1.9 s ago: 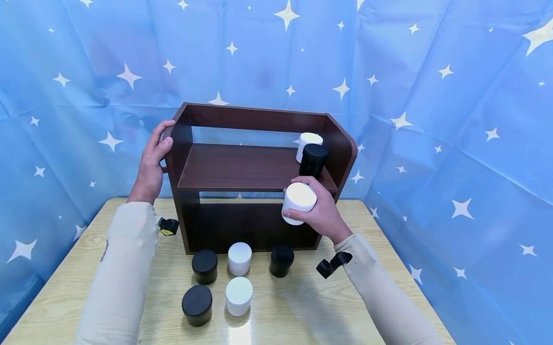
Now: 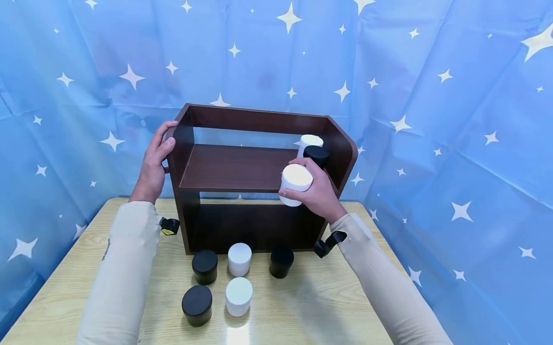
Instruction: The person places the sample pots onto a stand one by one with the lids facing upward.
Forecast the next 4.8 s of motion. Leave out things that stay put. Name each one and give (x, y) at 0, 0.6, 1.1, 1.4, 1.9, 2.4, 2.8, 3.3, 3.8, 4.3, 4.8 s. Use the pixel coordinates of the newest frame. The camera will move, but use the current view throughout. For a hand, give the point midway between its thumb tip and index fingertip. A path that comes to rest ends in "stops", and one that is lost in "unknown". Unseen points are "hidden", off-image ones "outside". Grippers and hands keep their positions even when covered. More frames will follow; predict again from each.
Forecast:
white sample pot: (295, 184) (291, 181) (291, 177) (290, 175) (288, 170) (281, 166) (278, 163) (279, 158) (279, 155) (279, 153) (279, 150)
right hand: (293, 178) (288, 175) (290, 170) (288, 167) (288, 161) (283, 158) (281, 153) (282, 149) (283, 145) stops

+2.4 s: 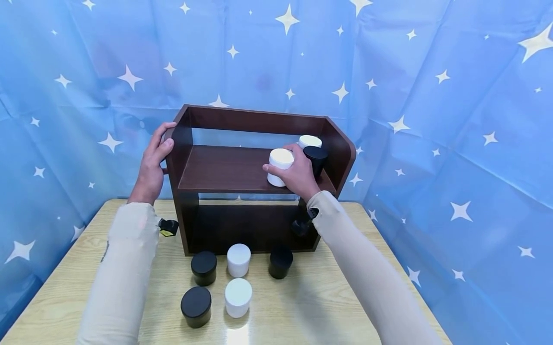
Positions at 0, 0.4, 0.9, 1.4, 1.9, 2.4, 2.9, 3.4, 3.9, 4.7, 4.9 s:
white sample pot: (280, 167) (277, 163) (277, 159) (277, 156) (278, 153) (278, 151) stops
right hand: (281, 158) (279, 154) (280, 150) (281, 145) (282, 143) (282, 142) (283, 142) (282, 137) (281, 128) (293, 124) (294, 135)

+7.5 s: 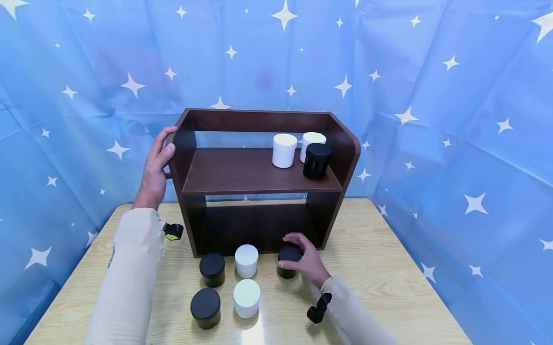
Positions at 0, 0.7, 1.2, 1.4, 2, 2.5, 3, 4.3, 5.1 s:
black sample pot: (289, 262) (289, 261) (288, 260) (287, 257) (289, 257) (289, 257) (291, 248) (300, 220) (301, 196)
right hand: (289, 250) (287, 259) (286, 258) (285, 256) (287, 256) (286, 256) (287, 247) (297, 217) (301, 187)

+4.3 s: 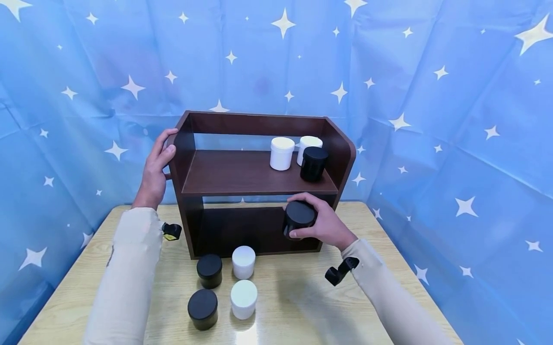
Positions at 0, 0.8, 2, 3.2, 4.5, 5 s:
black sample pot: (298, 219) (300, 196) (292, 175) (284, 167) stops
right hand: (294, 217) (299, 189) (294, 165) (289, 158) (289, 152) (287, 146)

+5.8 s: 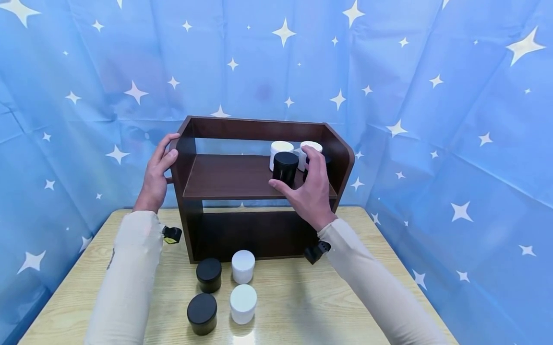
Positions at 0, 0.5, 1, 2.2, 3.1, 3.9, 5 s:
right hand: (293, 164) (294, 177) (281, 199) (247, 266) (240, 298) (239, 305) (238, 299)

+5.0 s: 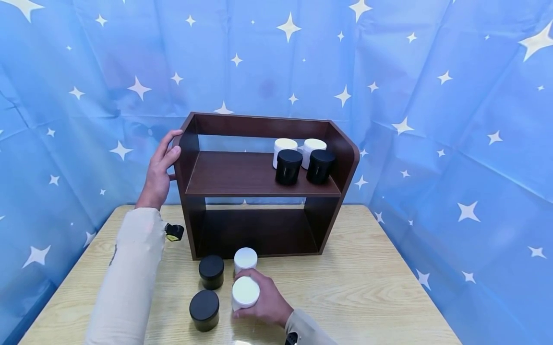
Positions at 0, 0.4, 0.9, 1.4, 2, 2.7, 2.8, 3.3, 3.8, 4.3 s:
white sample pot: (245, 294) (246, 288) (247, 273) (249, 261) (255, 241) (255, 225) (256, 221) (255, 206) (256, 185) (253, 178)
right hand: (240, 297) (241, 291) (241, 275) (244, 261) (250, 239) (251, 220) (252, 216) (252, 200) (256, 178) (254, 169)

